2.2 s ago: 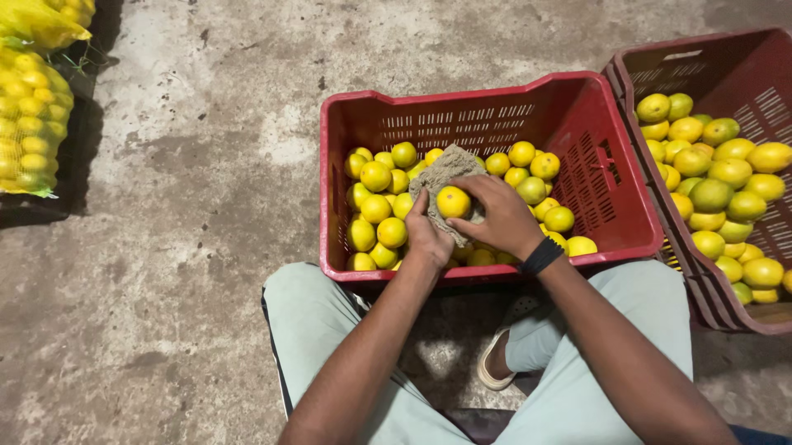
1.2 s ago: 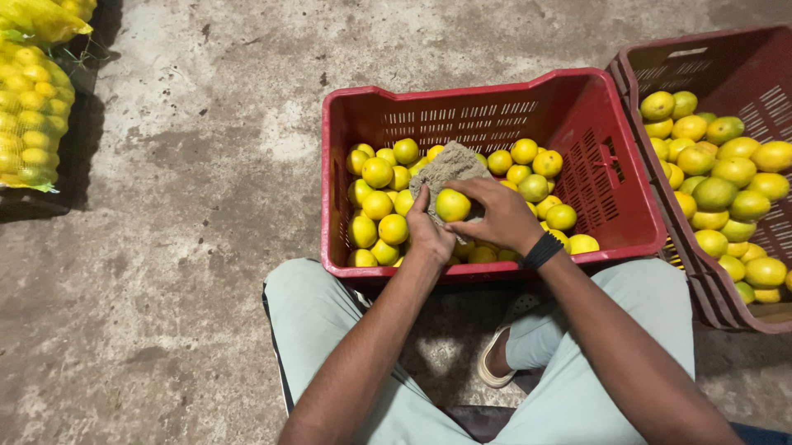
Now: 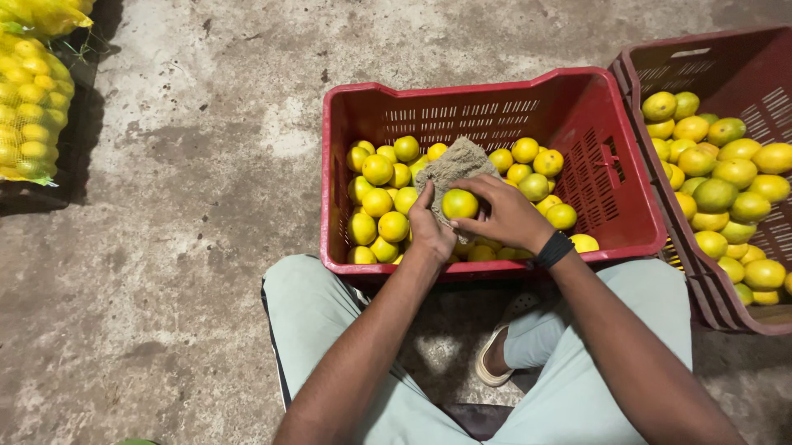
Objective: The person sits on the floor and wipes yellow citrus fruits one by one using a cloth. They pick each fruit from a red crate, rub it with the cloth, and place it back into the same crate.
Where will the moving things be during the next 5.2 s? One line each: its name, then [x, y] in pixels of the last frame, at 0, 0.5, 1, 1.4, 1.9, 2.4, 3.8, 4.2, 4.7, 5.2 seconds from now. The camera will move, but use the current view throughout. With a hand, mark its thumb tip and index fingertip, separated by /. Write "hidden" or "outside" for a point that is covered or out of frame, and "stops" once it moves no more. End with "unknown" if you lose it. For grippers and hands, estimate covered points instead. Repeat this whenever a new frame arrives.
yellow citrus fruit: [459, 205] [468, 195] [461, 199] [458, 203] [460, 203] [460, 204] [460, 198] [460, 200] [463, 201] [468, 187]
right hand: [455, 226]/[451, 185] [459, 215]/[465, 174] [457, 221]/[456, 181] [456, 225]/[454, 183] [456, 224]/[456, 184] [456, 225]/[457, 184] [459, 221]/[456, 178] [462, 222]/[455, 180] [464, 225]/[456, 182] [464, 209]/[471, 166]

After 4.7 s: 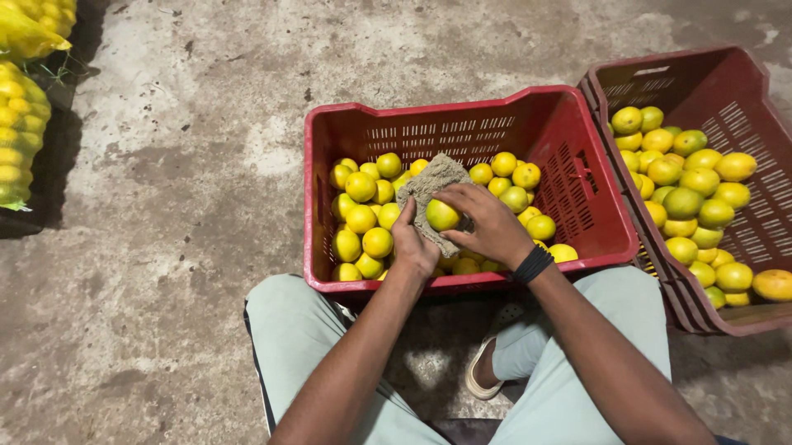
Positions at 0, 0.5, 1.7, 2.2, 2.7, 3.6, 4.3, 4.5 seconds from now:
yellow citrus fruit: [443, 214] [446, 200] [442, 217] [440, 220] [434, 228] [437, 225] [576, 136] [695, 154]
left hand: [409, 197]/[430, 186] [411, 197]/[432, 184] [410, 197]/[433, 186] [410, 198]/[433, 191] [410, 197]/[443, 201] [410, 200]/[438, 197] [405, 197]/[427, 188] [408, 189]/[422, 181]
right hand: [445, 238]/[435, 196] [444, 222]/[448, 180] [443, 238]/[439, 200] [439, 239]/[434, 201] [438, 244]/[429, 208] [439, 247]/[427, 203] [558, 151]/[587, 117] [590, 157]/[622, 132]

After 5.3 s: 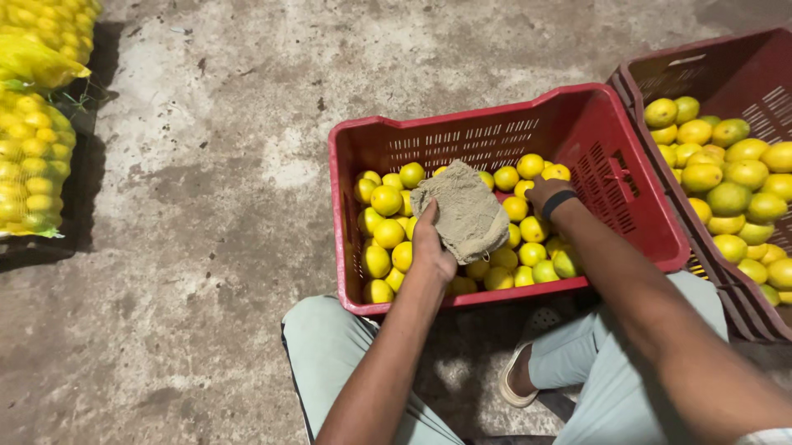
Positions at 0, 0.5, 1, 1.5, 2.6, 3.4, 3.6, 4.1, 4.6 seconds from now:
grey-beige cloth: [463, 211] [475, 213] [477, 223] [473, 224] [472, 206] [471, 214] [469, 210] [460, 207] [464, 203]
greenish-yellow citrus fruit: [513, 207] [487, 206] [496, 213] [495, 221] [479, 241] [484, 237] [487, 227] [477, 219] [470, 241]
left hand: [432, 200]/[450, 194] [448, 203]/[477, 190] [453, 212]/[481, 201] [451, 215]/[477, 205] [446, 213]/[472, 204] [448, 213]/[478, 204] [444, 208]/[470, 194] [434, 206]/[462, 194] [437, 206]/[475, 207]
right hand: [536, 206]/[529, 196] [489, 232]/[489, 184] [494, 232]/[503, 190] [485, 243]/[490, 201] [484, 253]/[480, 212] [479, 251]/[480, 213] [487, 240]/[488, 202] [482, 229]/[489, 194] [476, 243]/[468, 223]

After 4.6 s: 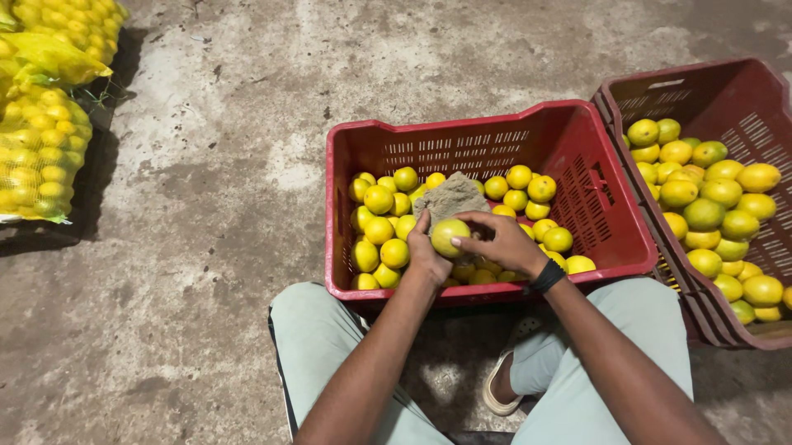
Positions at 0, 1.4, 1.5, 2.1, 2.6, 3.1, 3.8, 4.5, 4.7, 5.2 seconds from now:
greenish-yellow citrus fruit: [450, 237] [463, 227] [472, 210] [457, 233] [464, 220] [468, 208] [465, 227] [459, 221] [456, 226] [460, 217]
right hand: [457, 242]/[452, 223] [457, 247]/[463, 205] [462, 235]/[474, 192] [459, 251]/[465, 212] [458, 241]/[466, 200] [462, 232]/[469, 191] [460, 247]/[465, 206] [464, 236]/[466, 197] [456, 243]/[460, 205] [470, 238]/[472, 201]

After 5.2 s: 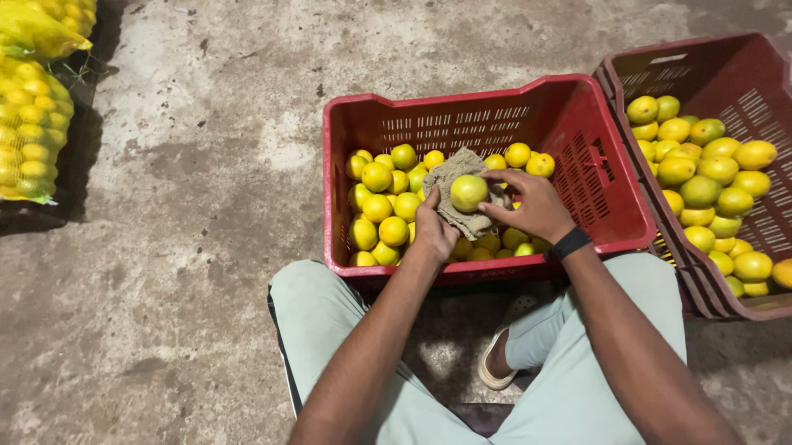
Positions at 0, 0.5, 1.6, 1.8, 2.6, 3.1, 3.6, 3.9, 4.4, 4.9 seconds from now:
greenish-yellow citrus fruit: [469, 193] [487, 181] [462, 211] [467, 199] [470, 195] [463, 205] [466, 207] [461, 205] [460, 211] [470, 192]
right hand: [480, 214]/[482, 177] [473, 196]/[487, 162] [468, 233]/[461, 189] [469, 224]/[463, 182] [462, 222]/[465, 179] [462, 227]/[460, 185] [460, 226]/[463, 185] [460, 220]/[463, 183] [454, 231]/[456, 188] [459, 213]/[469, 174]

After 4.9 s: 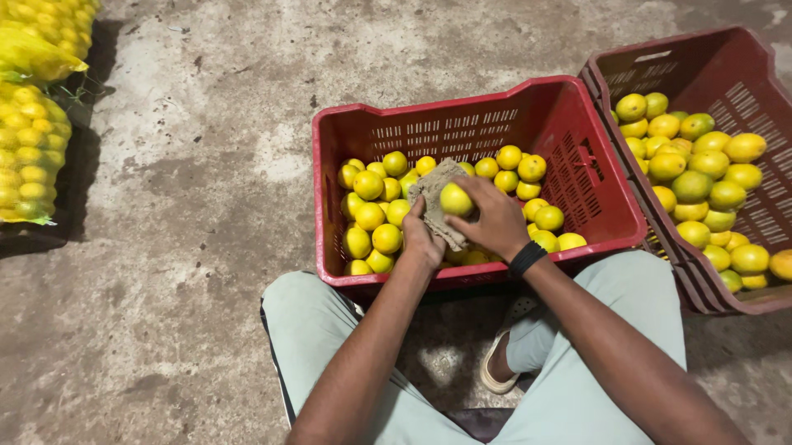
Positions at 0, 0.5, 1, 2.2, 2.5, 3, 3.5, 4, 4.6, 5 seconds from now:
grey-beige cloth: [441, 201] [444, 204] [453, 200] [461, 198] [452, 205] [449, 209] [452, 211] [451, 203] [447, 197] [443, 208]
greenish-yellow citrus fruit: [455, 199] [464, 193] [720, 157] [743, 228] stops
yellow citrus fruit: [531, 168] [531, 168] [531, 168] [515, 141] [461, 198] [460, 203] [467, 200] [459, 213] [447, 217] [453, 204]
left hand: [419, 195]/[441, 189] [421, 196]/[440, 190] [428, 190]/[441, 187] [431, 183]/[455, 180] [436, 190]/[459, 184] [430, 196]/[449, 187] [430, 197]/[454, 191] [430, 193]/[451, 190] [427, 193]/[453, 192] [424, 197]/[447, 189]
right hand: [446, 220]/[454, 181] [458, 212]/[469, 175] [589, 149]/[586, 136] [511, 155]/[518, 125] [456, 216]/[459, 178] [452, 220]/[462, 180] [465, 222]/[474, 185] [452, 233]/[452, 190] [447, 237]/[446, 198] [451, 227]/[453, 186]

